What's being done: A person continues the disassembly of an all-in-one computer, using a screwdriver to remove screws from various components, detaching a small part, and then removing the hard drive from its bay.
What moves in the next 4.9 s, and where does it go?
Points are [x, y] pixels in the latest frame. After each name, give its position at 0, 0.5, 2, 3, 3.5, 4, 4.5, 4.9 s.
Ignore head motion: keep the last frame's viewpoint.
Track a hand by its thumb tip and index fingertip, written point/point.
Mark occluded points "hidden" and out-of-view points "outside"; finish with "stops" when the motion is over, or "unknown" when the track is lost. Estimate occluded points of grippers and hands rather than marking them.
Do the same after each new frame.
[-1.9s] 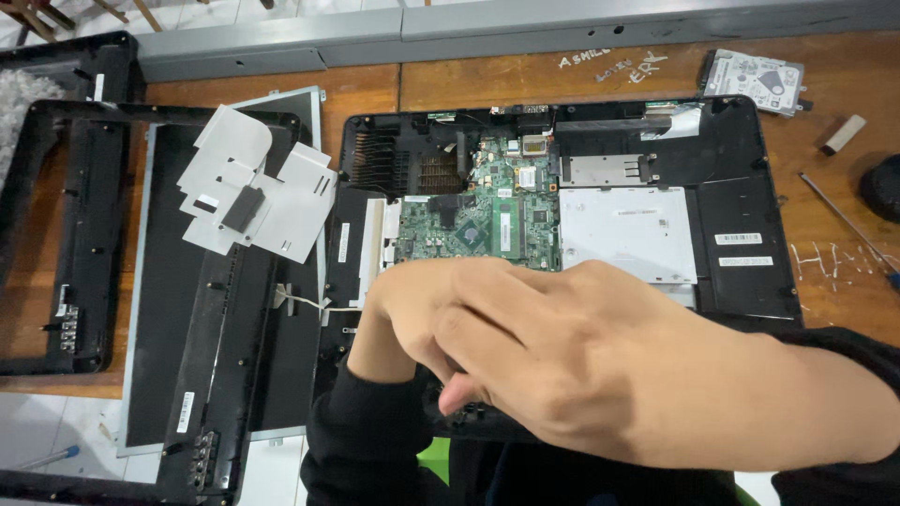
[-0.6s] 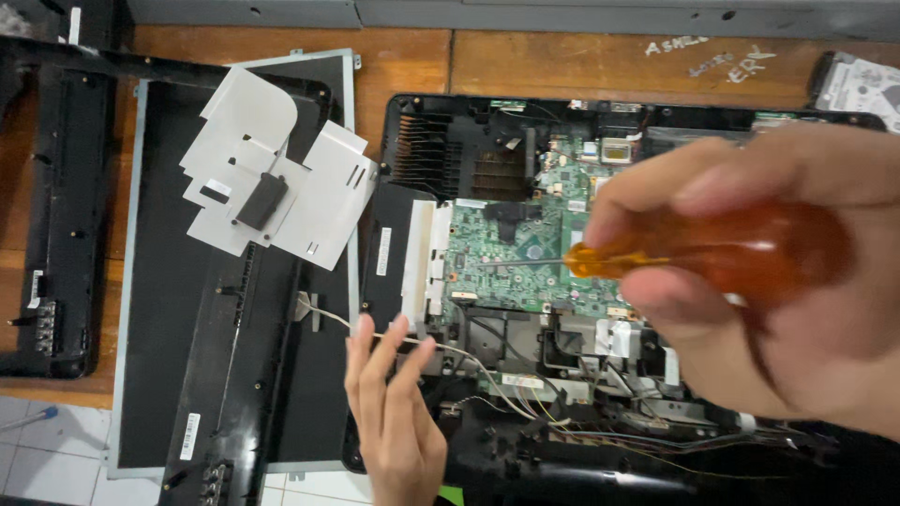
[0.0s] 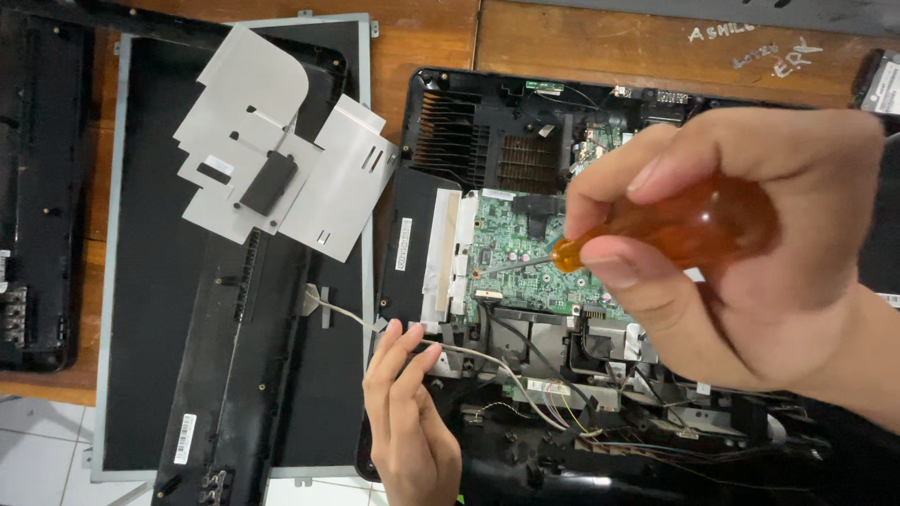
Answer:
orange-handled screwdriver: [640, 239] [622, 245] [503, 284] [538, 238] [539, 256] [540, 274] [531, 269] [544, 274]
left hand: [418, 384]/[437, 347] [422, 385]/[439, 346] [469, 282]/[489, 247] [432, 303]/[454, 204] [458, 297]/[470, 214] [489, 266]/[505, 201] [500, 265]/[508, 204] [476, 275]/[483, 209]
right hand: [594, 243]/[638, 203] [568, 261]/[606, 202] [501, 298]/[453, 183] [430, 406]/[575, 264] [451, 424]/[621, 267] [403, 440]/[538, 209] [468, 185]/[586, 85] [516, 74]/[562, 55]

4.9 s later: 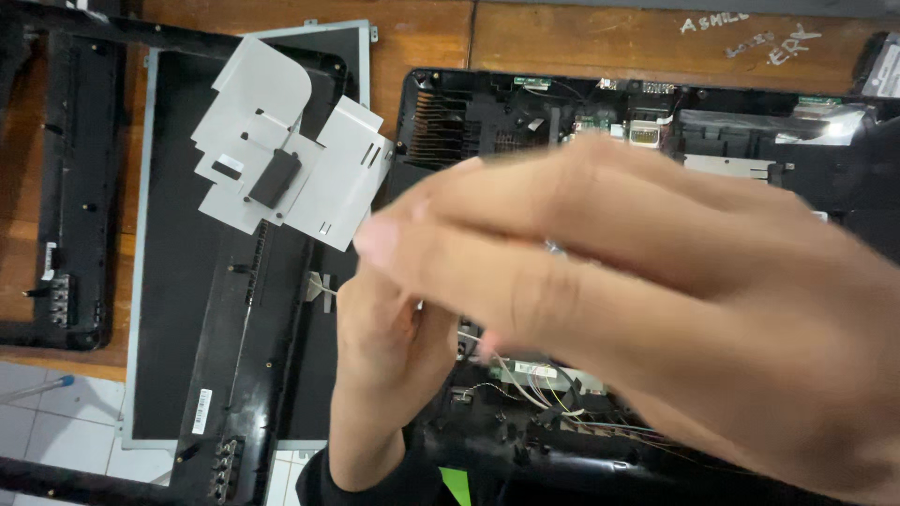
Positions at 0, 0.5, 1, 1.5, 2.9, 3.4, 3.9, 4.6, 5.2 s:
orange-handled screwdriver: [490, 264] [496, 270] [513, 255] [519, 289] [499, 331] [504, 324] hidden hidden hidden
left hand: [446, 269]/[445, 207] [478, 304]/[478, 189] [502, 271]/[516, 237] [469, 289]/[503, 334] [389, 392]/[428, 371] [390, 388]/[431, 369] [396, 406]/[425, 350] [351, 421]/[369, 340] [363, 384]/[309, 291]
right hand: [501, 79]/[546, 59] [538, 231]/[680, 236] [371, 259]/[606, 281] [430, 338]/[520, 272] [487, 353]/[481, 295] [483, 345]/[481, 296] [393, 448]/[444, 365] [382, 468]/[403, 392] [323, 409]/[324, 405]

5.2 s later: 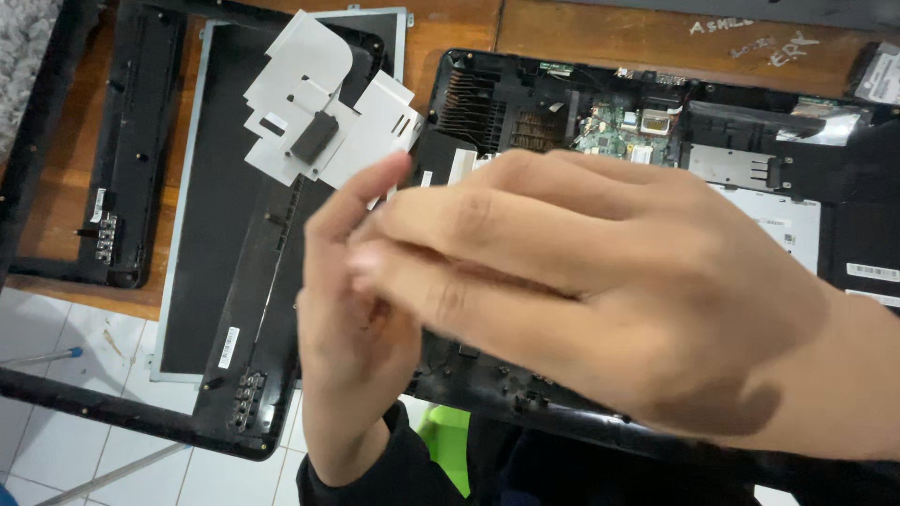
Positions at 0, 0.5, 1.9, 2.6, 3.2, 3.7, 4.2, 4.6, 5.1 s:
orange-handled screwdriver: hidden [436, 264] hidden [501, 217] [558, 152] [622, 79] [546, 104] [542, 110] [486, 214]
left hand: [418, 256]/[378, 175] [430, 255]/[427, 248] [429, 272]/[450, 227] [486, 250]/[500, 204] [506, 254]/[518, 203] [415, 261]/[450, 219] [423, 286]/[451, 249] [423, 282]/[450, 245] [439, 247]/[442, 185]
right hand: [397, 245]/[411, 215] [348, 398]/[493, 253] [446, 249]/[439, 221] [458, 180]/[555, 241] [494, 320]/[452, 248] [608, 106]/[624, 28] [528, 123]/[538, 77] [524, 129]/[527, 93] [431, 235]/[459, 179]

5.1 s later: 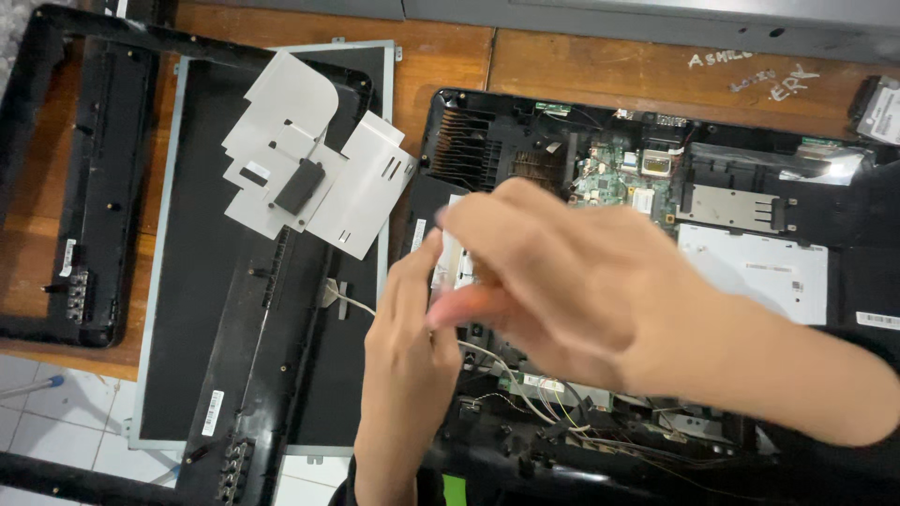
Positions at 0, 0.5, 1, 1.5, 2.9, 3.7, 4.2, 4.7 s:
orange-handled screwdriver: [488, 281] [468, 239] [464, 249] hidden hidden outside outside outside
left hand: [437, 305]/[439, 241] [467, 259]/[439, 189] [472, 262]/[480, 214] [502, 262]/[465, 175] [434, 283]/[455, 275] [408, 330]/[410, 293] [416, 322]/[418, 306] [412, 321]/[411, 309]
right hand: [430, 310]/[458, 238] [398, 357]/[526, 241] [395, 334]/[513, 231] [366, 350]/[503, 186] [528, 239]/[515, 280] outside outside [893, 145]/outside

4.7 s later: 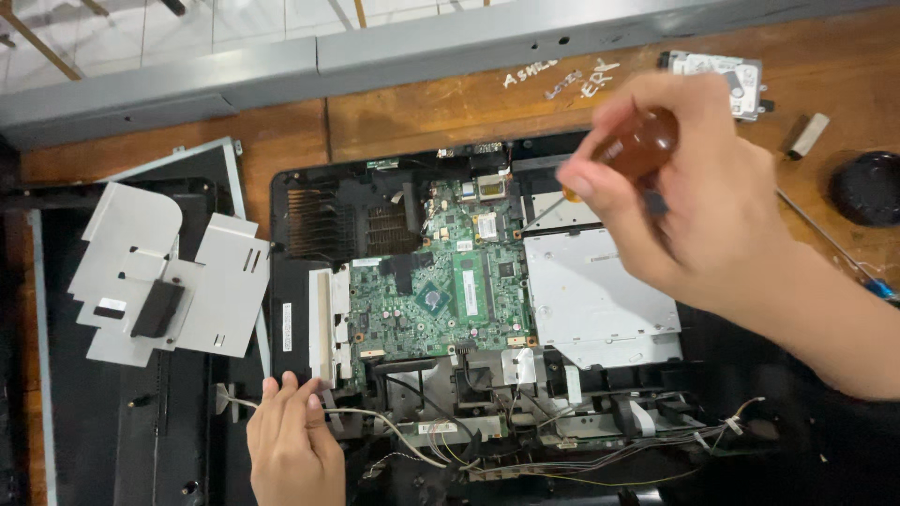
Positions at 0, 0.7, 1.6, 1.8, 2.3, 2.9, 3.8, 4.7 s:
orange-handled screwdriver: [607, 160] hidden [509, 198] [510, 193] [559, 188] [469, 156] [410, 192] [382, 176]
left hand: [311, 399]/[315, 383] [410, 413]/[393, 342] [471, 238]/[499, 218] [489, 214]/[505, 203] [498, 240]/[474, 146] [318, 444]/[281, 404] [299, 379]/[260, 317] [400, 213]/[398, 201]
right hand: [579, 169]/[610, 124] [484, 155]/[550, 179] [600, 180]/[549, 174] [589, 177]/[537, 148] [531, 231]/[520, 180] [458, 189]/[454, 119] [363, 231]/[354, 162] [305, 176]/[438, 171]

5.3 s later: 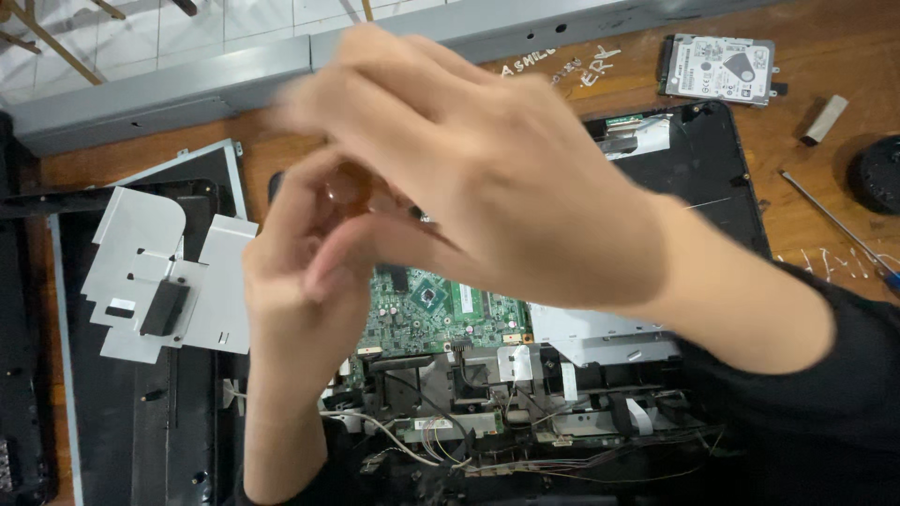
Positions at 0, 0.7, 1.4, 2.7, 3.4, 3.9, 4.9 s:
orange-handled screwdriver: [352, 188] [345, 186] hidden hidden hidden [627, 62] [573, 140]
left hand: [364, 223]/[367, 162] [382, 214]/[360, 165] [375, 190]/[350, 195] [498, 178]/[483, 184] [481, 161]/[508, 132] [490, 142]/[491, 148] [492, 177]/[513, 139]
right hand: [299, 250]/[312, 133] [404, 148]/[324, 159] [295, 214]/[375, 240] unknown

